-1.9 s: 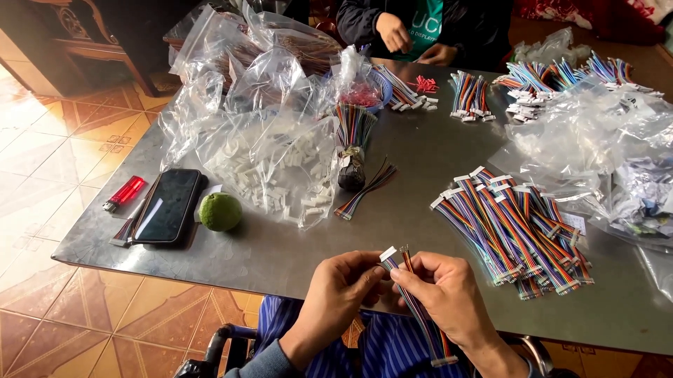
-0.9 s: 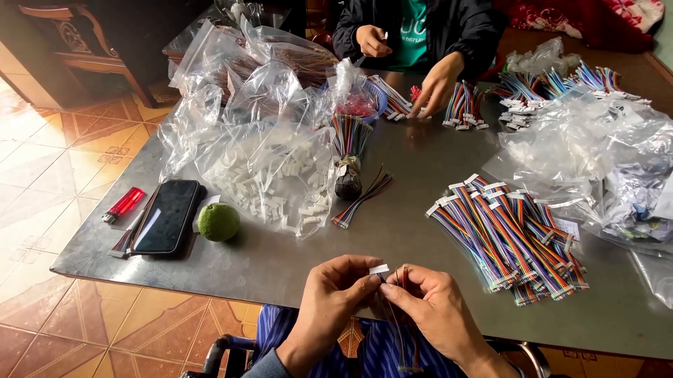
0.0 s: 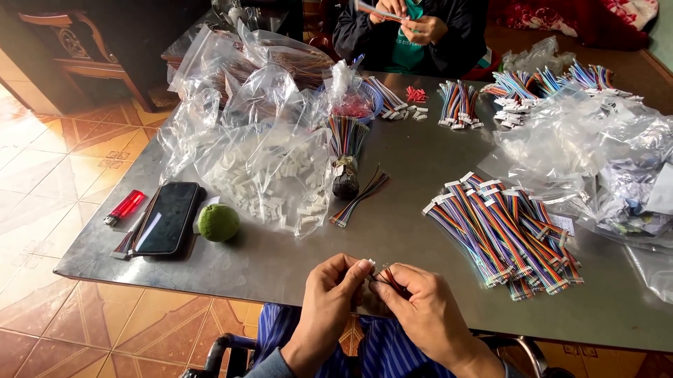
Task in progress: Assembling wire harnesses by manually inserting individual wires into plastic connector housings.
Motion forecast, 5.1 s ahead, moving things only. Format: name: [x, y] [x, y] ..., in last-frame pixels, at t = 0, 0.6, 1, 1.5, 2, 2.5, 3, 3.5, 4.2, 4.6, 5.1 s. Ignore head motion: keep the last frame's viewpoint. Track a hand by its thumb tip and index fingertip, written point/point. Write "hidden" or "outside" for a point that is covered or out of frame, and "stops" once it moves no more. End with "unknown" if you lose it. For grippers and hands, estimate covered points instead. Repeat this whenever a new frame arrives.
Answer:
rainbow wire harness: [387, 281] [419, 296] [395, 282] [400, 284] [399, 295] [397, 298] [419, 331] [426, 348] [429, 335] [422, 337] [421, 337]
left hand: [369, 262]/[364, 281] [432, 341]/[422, 317] [406, 322]/[391, 335] [405, 337]/[390, 343] [405, 349]/[377, 355] [399, 354]/[384, 357] [398, 310]/[378, 279] [388, 286]/[381, 303] [380, 292]/[381, 289] [370, 279]/[377, 274] [370, 280]/[378, 275]
right hand: [377, 284]/[390, 300] [414, 249]/[407, 253] [396, 315]/[391, 312] [392, 323]/[398, 329] [403, 291]/[400, 292] [405, 288]/[400, 292] [401, 290]/[413, 301] [389, 301]/[389, 311] [404, 287]/[407, 302] [392, 288]/[385, 293] [391, 287]/[390, 295]

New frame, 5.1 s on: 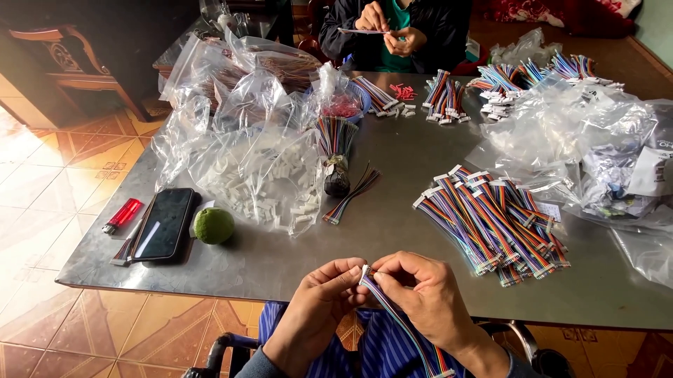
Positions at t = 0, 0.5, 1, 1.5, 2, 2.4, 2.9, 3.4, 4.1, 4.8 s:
rainbow wire harness: [408, 321] [389, 302] [389, 294] [391, 289] [392, 292] [389, 293] [379, 283] [375, 287] [408, 302] [383, 279]

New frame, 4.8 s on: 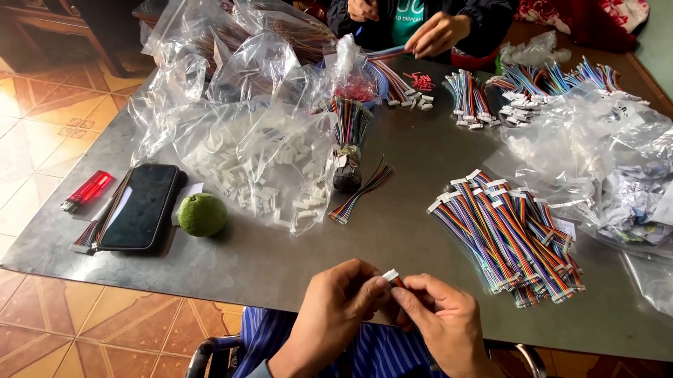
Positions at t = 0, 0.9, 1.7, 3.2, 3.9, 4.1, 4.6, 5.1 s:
rainbow wire harness: [404, 296] [422, 331] [508, 233] hidden hidden hidden hidden hidden
rainbow wire harness: [361, 192] [361, 192] [366, 205] [388, 280] [407, 285] [410, 286] [430, 307] [429, 351]
left hand: [385, 279]/[383, 291] [382, 282]/[390, 287] [343, 242]/[346, 234] [385, 306]/[363, 272] [399, 319]/[379, 265] [401, 323]/[383, 264] [414, 354]/[403, 289] [411, 309]/[404, 304]
right hand: [395, 295]/[394, 293] [401, 293]/[407, 313] [484, 238]/[496, 214] [396, 300]/[399, 311] [388, 311]/[389, 313] [389, 309]/[396, 316] [431, 267]/[430, 263] [399, 316]/[413, 329]

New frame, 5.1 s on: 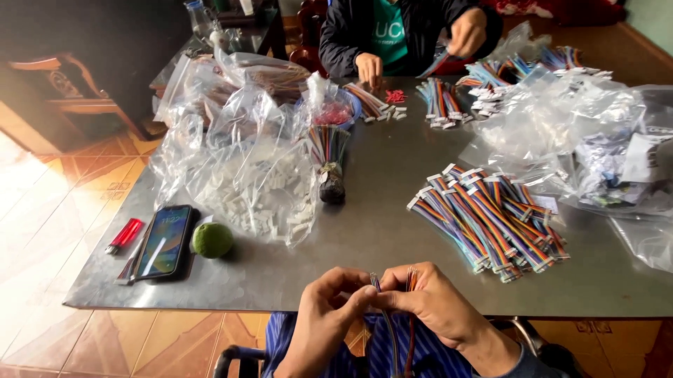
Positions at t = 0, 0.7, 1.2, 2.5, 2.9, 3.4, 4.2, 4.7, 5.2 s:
rainbow wire harness: [401, 325] [397, 332] [402, 337] [412, 299] [406, 285] [391, 271] [385, 275] stops
white plastic connector housing: hidden hidden hidden hidden hidden [353, 266] [359, 270] [364, 273] [363, 277]
left hand: [374, 289]/[372, 287] [369, 288]/[371, 294] [374, 296]/[371, 300] [299, 226]/[300, 225] [341, 259]/[341, 264] [349, 264]/[361, 251] [358, 269]/[364, 259] [360, 278]/[367, 262] [360, 279]/[367, 267]
right hand: [367, 297]/[381, 307] [366, 301]/[378, 314] [363, 311]/[379, 320] [378, 277]/[384, 286] [379, 269]/[386, 283] [377, 273]/[375, 284] [372, 278]/[376, 292] [376, 282]/[382, 295] [375, 277]/[396, 296]

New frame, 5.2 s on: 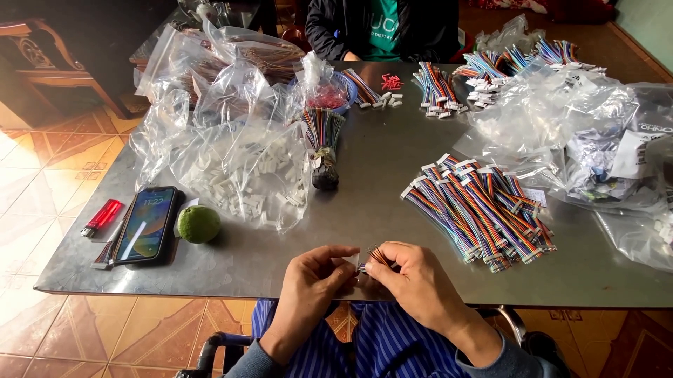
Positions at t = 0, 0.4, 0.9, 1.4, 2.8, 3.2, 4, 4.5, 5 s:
rainbow wire harness: [380, 264] [381, 263] [380, 264] [379, 263] [397, 274] [369, 263] [384, 266] [388, 274] [385, 320]
white plastic connector housing: [355, 264] [356, 262] [356, 262] [357, 263] [394, 212] [341, 189] [385, 195] [382, 214] [359, 274]
left hand: [353, 265]/[360, 253] [354, 263]/[361, 251] [354, 264]/[362, 253] [353, 266]/[362, 256] [402, 316]/[398, 322] [381, 290]/[371, 303] [392, 306]/[383, 318] [397, 327]/[385, 332] [368, 280]/[355, 280]
right hand: [368, 263]/[389, 282] [365, 271]/[382, 282] [360, 273]/[372, 283] [363, 269]/[367, 281] [397, 227]/[389, 232] [369, 284]/[371, 286] [389, 246]/[391, 242] [389, 237]/[392, 241] [356, 291]/[378, 299]

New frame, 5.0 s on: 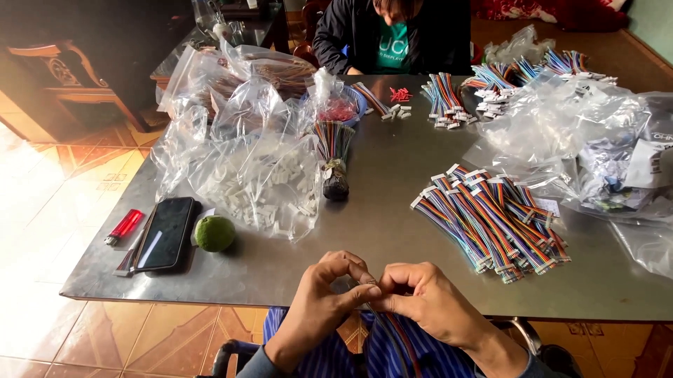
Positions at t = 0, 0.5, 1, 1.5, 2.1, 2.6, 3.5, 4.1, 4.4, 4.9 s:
rainbow wire harness: [397, 331] [409, 321] [415, 315] [409, 319] [408, 319] [421, 320] [425, 325] [395, 296] [418, 322] [390, 290]
white plastic connector housing: [371, 283] [370, 274] [364, 283] [362, 271] [362, 272] [368, 276] [372, 275] [369, 272] stops
left hand: [380, 290]/[368, 289] [374, 271]/[366, 283] [365, 279]/[368, 276] [357, 265]/[364, 261] [357, 267]/[366, 262] [364, 272]/[371, 266] [371, 282]/[373, 270] [369, 278]/[369, 265] [369, 278]/[371, 267] [365, 275]/[364, 264]
right hand: [368, 301]/[390, 309] [374, 280]/[372, 287] [388, 269]/[389, 281] [377, 276]/[376, 284] [377, 272]/[377, 283] [380, 274]/[381, 285] [386, 277]/[390, 292] [387, 274]/[391, 284] [386, 275]/[389, 291] [385, 269]/[387, 283]

